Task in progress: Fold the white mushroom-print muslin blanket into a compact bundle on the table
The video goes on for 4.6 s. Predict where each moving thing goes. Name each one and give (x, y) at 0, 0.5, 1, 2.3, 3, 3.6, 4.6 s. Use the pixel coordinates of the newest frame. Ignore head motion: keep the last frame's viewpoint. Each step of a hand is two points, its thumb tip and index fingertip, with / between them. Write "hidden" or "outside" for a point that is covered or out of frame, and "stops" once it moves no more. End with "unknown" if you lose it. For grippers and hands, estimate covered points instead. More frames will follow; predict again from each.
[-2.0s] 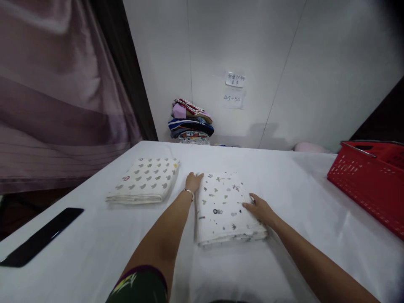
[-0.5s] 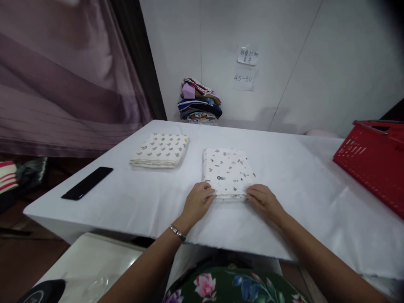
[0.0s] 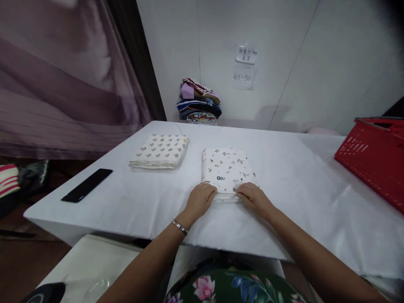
left hand: (215, 192)/(218, 193) (217, 196)/(219, 196) (217, 197)/(220, 198) (212, 196)/(213, 196) (202, 201)/(206, 201) (206, 203)/(207, 197) (212, 200)/(216, 195)
right hand: (239, 193)/(235, 194) (242, 194)/(236, 194) (239, 197)/(234, 194) (236, 196)/(232, 196) (235, 196)/(231, 197) (236, 197)/(232, 196) (263, 195)/(257, 189)

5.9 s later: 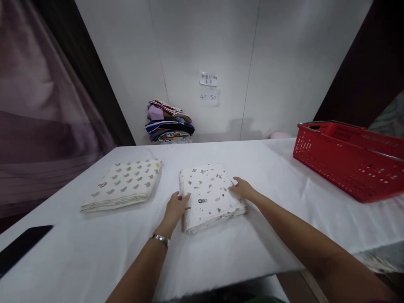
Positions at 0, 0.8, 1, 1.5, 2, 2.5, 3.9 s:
white cloth with small scattered prints: (209, 195) (210, 197) (211, 198) (211, 197) (214, 199) (216, 199) (226, 198)
left hand: (188, 194)/(180, 192) (190, 190)/(181, 187) (189, 191)/(181, 187) (189, 190)/(179, 184) (190, 186)/(176, 184) (194, 191)/(192, 193) (224, 193)/(219, 189)
right hand: (230, 188)/(232, 178) (224, 182)/(224, 187) (224, 181)/(222, 188) (226, 181)/(222, 187) (228, 181)/(225, 187) (227, 182)/(225, 178) (228, 201)/(223, 184)

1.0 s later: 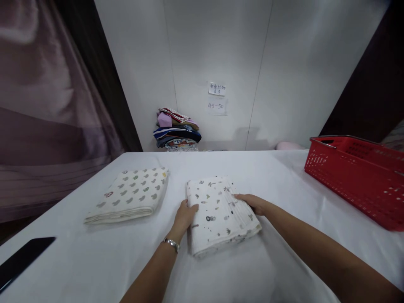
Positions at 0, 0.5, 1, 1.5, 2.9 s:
white cloth with small scattered prints: (220, 214) (220, 213) (223, 216) (226, 216) (239, 217)
left hand: (196, 205)/(188, 199) (197, 204)/(187, 196) (198, 200)/(183, 196) (203, 206)/(200, 207) (237, 213)/(230, 206)
right hand: (234, 196)/(232, 203) (236, 197)/(231, 202) (238, 197)/(235, 202) (238, 198)/(235, 192) (241, 221)/(234, 200)

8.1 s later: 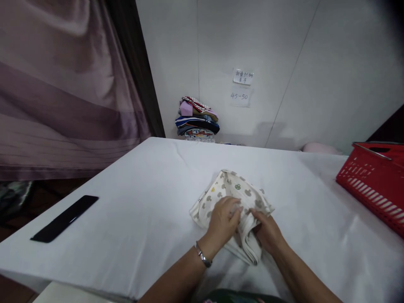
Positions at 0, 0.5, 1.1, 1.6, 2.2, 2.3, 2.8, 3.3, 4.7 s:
mushroom-print muslin blanket: (232, 210) (236, 212) (229, 210) (232, 213) (231, 209) (231, 210) (232, 210) (256, 205) (233, 217)
left hand: (237, 208)/(240, 202) (205, 207)/(204, 208) (246, 214)/(249, 205) (204, 208)/(202, 208) (231, 202)/(230, 197) (238, 206)/(237, 198) (232, 208)/(236, 196) (204, 203)/(201, 195) (209, 186)/(211, 182)
right hand: (252, 210)/(247, 201) (257, 204)/(253, 201) (246, 210)/(244, 202) (248, 208)/(247, 200) (234, 225)/(231, 207) (235, 222)/(233, 208) (244, 212)/(240, 204) (298, 190)/(296, 178) (272, 192)/(265, 184)

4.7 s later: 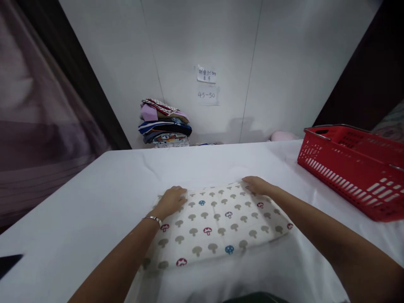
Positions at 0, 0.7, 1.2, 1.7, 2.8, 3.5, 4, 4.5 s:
mushroom-print muslin blanket: (216, 224) (216, 222) (216, 223) (215, 222) (217, 178) (216, 182) (216, 183) (211, 185)
left hand: (186, 198)/(188, 192) (176, 222)/(181, 221) (157, 237)/(166, 229) (159, 202)/(162, 203) (167, 217)/(173, 212) (168, 230)/(169, 224) stops
right hand: (249, 188)/(242, 181) (264, 207)/(257, 207) (283, 221)/(271, 218) (271, 193)/(264, 193) (275, 199)/(268, 197) (273, 197)/(275, 198) (280, 194)/(279, 194) unknown

